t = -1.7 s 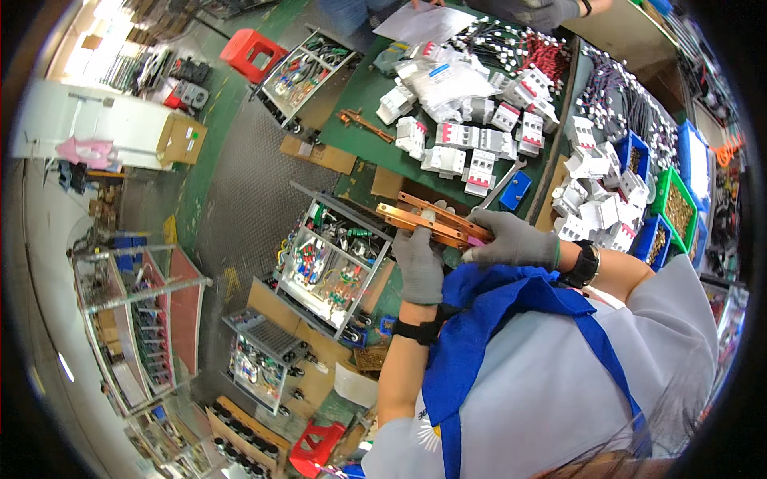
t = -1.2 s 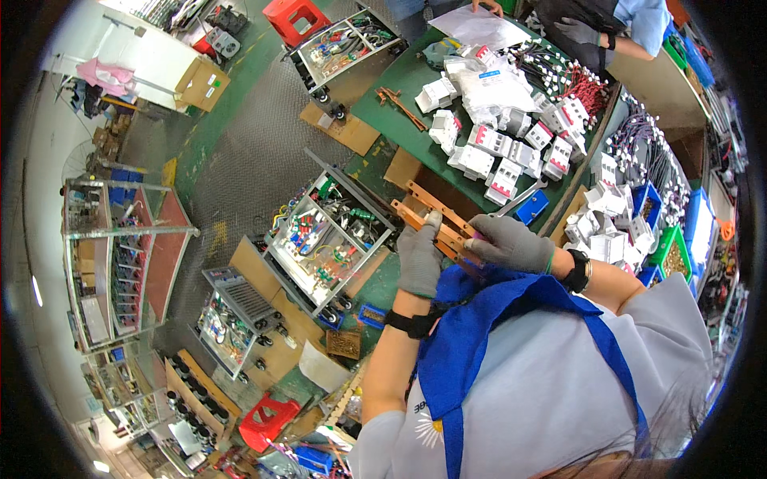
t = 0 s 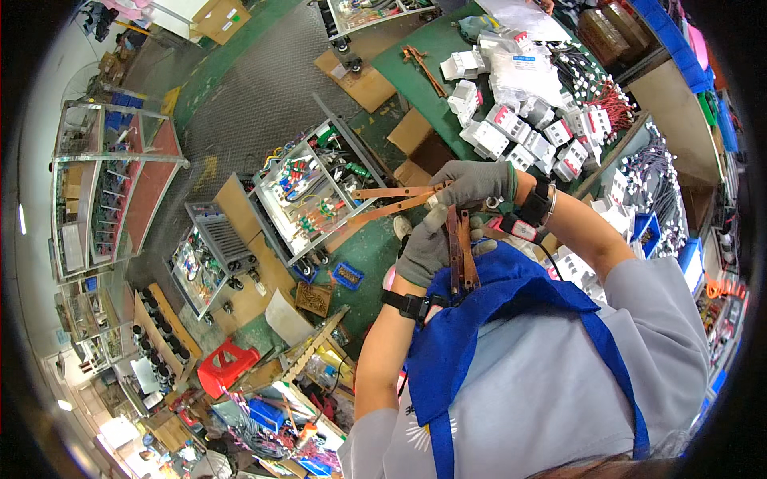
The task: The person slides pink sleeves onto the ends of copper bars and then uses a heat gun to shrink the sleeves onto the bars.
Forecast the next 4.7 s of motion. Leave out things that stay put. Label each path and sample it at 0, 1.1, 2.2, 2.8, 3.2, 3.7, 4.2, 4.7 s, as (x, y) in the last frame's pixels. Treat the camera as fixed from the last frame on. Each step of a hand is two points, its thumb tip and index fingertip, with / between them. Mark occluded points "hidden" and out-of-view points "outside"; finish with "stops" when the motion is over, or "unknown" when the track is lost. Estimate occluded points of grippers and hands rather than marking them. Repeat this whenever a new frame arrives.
bunch of copper bars: (446, 222) (409, 176) (417, 217) (397, 212) (356, 217) (236, 266) (227, 311) (238, 340)
left hand: (454, 210)/(475, 208) (383, 185)/(385, 200) (384, 237)/(407, 234) (392, 223)/(400, 233) (341, 219)/(349, 225) (240, 261)/(246, 262) (232, 310)/(237, 309) (237, 329)/(244, 329)
right hand: (431, 207)/(445, 211) (429, 178)/(424, 189) (428, 222)/(434, 232) (428, 230)/(429, 236) (387, 217)/(383, 221) (256, 266)/(262, 268) (247, 297)/(251, 301) (218, 311)/(227, 315)

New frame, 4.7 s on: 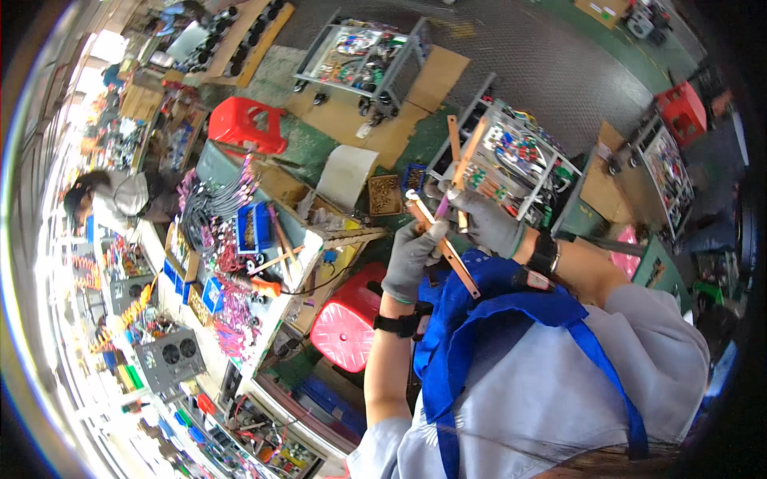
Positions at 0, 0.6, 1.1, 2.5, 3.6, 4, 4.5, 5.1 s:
bunch of copper bars: (443, 245) (328, 266) (309, 258) (286, 258) (283, 265) stops
copper bar with bent end: hidden (358, 209) (323, 218) hidden (287, 228) (275, 237) (328, 212) (411, 195)
copper bar with pink sleeve: hidden (354, 216) (324, 223) (308, 253) (299, 245) stops
left hand: (441, 224)/(442, 232) (319, 251)/(326, 256) (307, 244)/(293, 239) (287, 265)/(281, 256) (267, 262)/(265, 261) (261, 264)/(253, 257) (342, 245)/(345, 238) (409, 232)/(405, 224)
right hand: (457, 190)/(440, 191) (380, 219)/(386, 227) (340, 213)/(349, 212) (301, 231)/(298, 229) (300, 243)/(301, 237) (277, 238)/(283, 240) (321, 225)/(331, 194) (405, 203)/(402, 208)

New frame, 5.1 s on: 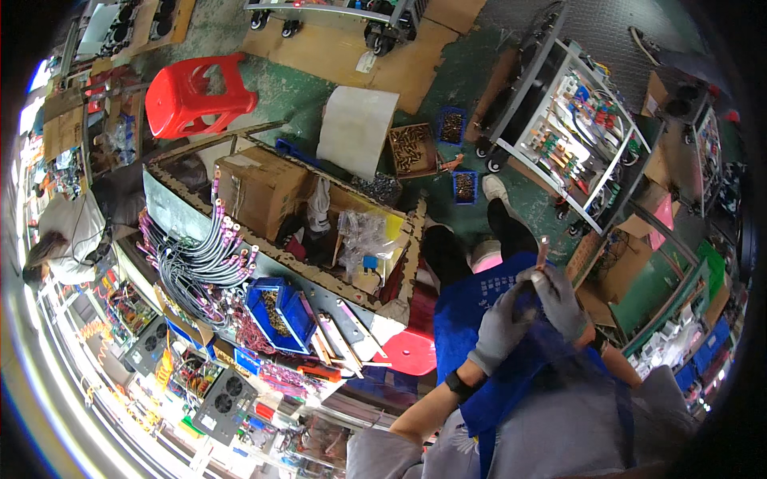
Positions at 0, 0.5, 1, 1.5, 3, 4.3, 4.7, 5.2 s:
copper bar with bent end: (541, 260) (538, 250) (474, 262) (290, 332) (244, 315) (259, 374) (251, 367) (236, 373)
pink sleeve: hidden hidden hidden hidden hidden (255, 368) (266, 381) (265, 387)
left hand: (530, 307)/(521, 289) (370, 328)/(356, 325) (372, 322)/(352, 313) (194, 322)/(180, 321) (179, 281)/(178, 271) (253, 373)/(259, 362) (263, 388)/(264, 370) (264, 386)/(270, 382)
right hand: (535, 279)/(526, 279) (544, 263)/(538, 272) (487, 280)/(484, 286) (303, 344)/(312, 346) (253, 332)/(263, 335) (263, 381)/(270, 377) (260, 379)/(270, 376) (250, 386)/(257, 383)

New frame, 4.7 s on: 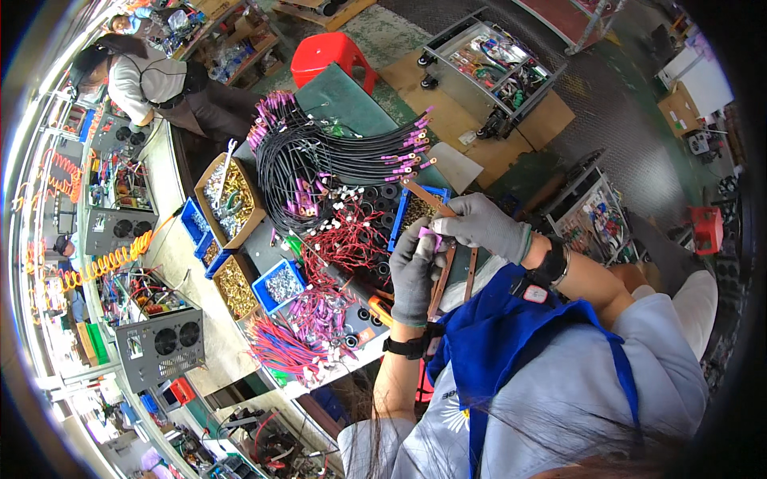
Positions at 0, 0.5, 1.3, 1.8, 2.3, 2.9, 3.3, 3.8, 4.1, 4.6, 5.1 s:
copper bar with bent end: (439, 206) (423, 201) (491, 167) (506, 169) (507, 170) (498, 172) (471, 203) (468, 245) (469, 253) (486, 225) (503, 228)
pink sleeve: (430, 236) (428, 240) (454, 243) (456, 244) (452, 242) (458, 241) (463, 268) (471, 258) (454, 224) (483, 170) (488, 204)
pink sleeve: hidden (427, 258) hidden hidden hidden hidden hidden hidden hidden (435, 232) (451, 277)
left hand: (430, 237)/(435, 224) (418, 245)/(431, 240) (452, 255)/(452, 246) (453, 252)/(452, 244) (452, 253)/(448, 241) (454, 250)/(453, 240) (453, 253)/(475, 271) (470, 242)/(481, 260) (452, 210)/(459, 228) (422, 227)/(438, 219) (448, 281)/(454, 276)
right hand: (438, 224)/(439, 231) (427, 223)/(428, 229) (493, 160)/(476, 167) (507, 164)/(491, 175) (511, 163)/(493, 176) (501, 168)/(484, 178) (473, 188)/(462, 203) (460, 175)/(443, 176) (462, 195)/(447, 203) (483, 213)/(474, 218) (483, 231)/(493, 234)

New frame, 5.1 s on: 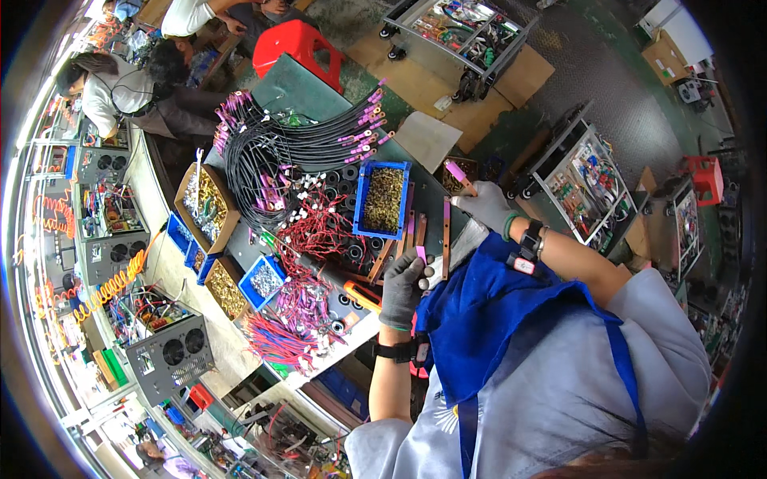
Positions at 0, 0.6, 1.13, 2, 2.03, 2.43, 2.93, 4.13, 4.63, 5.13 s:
copper bar with bent end: (475, 195) (459, 234) (455, 216) (436, 236) (436, 236) (430, 235) (465, 187) (501, 188) (506, 187) (509, 189)
copper bar with pink sleeve: (446, 238) (442, 222) (445, 224) (450, 228) stops
copper bar with bent end: hidden hidden hidden (419, 244) (419, 244) (418, 248) (438, 226) (449, 215) (454, 212) (459, 216)
pink sleeve: (455, 171) (425, 219) (432, 196) (421, 219) (421, 219) (416, 216) (461, 154) (520, 166) (527, 164) (527, 166)
pink sleeve: (421, 254) (415, 268) (415, 266) (419, 271) (421, 270) (416, 273) (402, 276) stops
left hand: (418, 259)/(424, 252) (412, 272)/(419, 269) (410, 272)/(412, 258) (416, 277)/(410, 265) (417, 277)/(411, 264) (414, 279)/(411, 264) (397, 283)/(401, 274) (397, 281)/(405, 269) (395, 280)/(403, 265) (393, 280)/(402, 264)
right hand: (452, 200)/(465, 203) (446, 237)/(457, 232) (451, 224)/(459, 216) (421, 244)/(438, 253) (420, 244)/(437, 253) (419, 243)/(430, 247) (448, 200)/(450, 207) (468, 195)/(461, 190) (474, 190)/(467, 188) (479, 189)/(471, 188)

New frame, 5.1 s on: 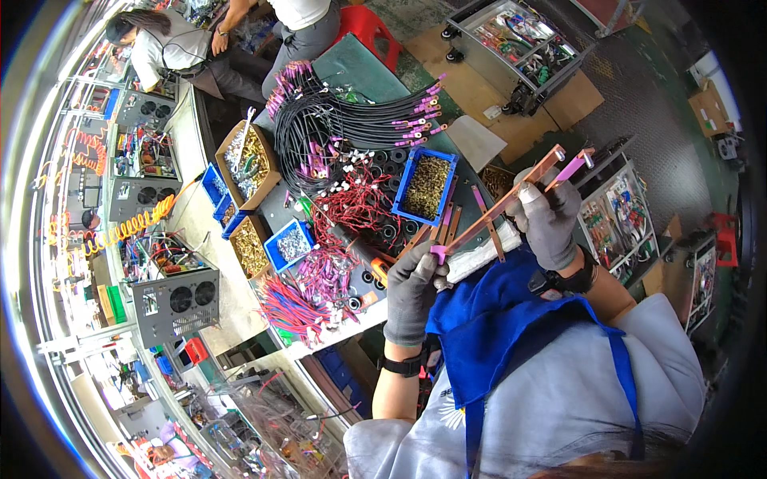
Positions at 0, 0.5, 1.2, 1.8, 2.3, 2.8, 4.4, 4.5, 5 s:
copper bar with bent end: (551, 187) (564, 183) (559, 194) (551, 188) (563, 187) (562, 190) (519, 156) stops
copper bar with bent end: (503, 202) (513, 196) (508, 204) (505, 203) (511, 198) (511, 204) (476, 187) stops
pink sleeve: (570, 169) (588, 165) (582, 180) (571, 168) (588, 168) (586, 172) (526, 110) stops
right hand: (524, 182)/(517, 180) (535, 180)/(529, 177) (529, 189)/(522, 184) (523, 185)/(519, 180) (534, 182)/(528, 179) (535, 187)/(528, 183) (503, 150)/(499, 164) stops

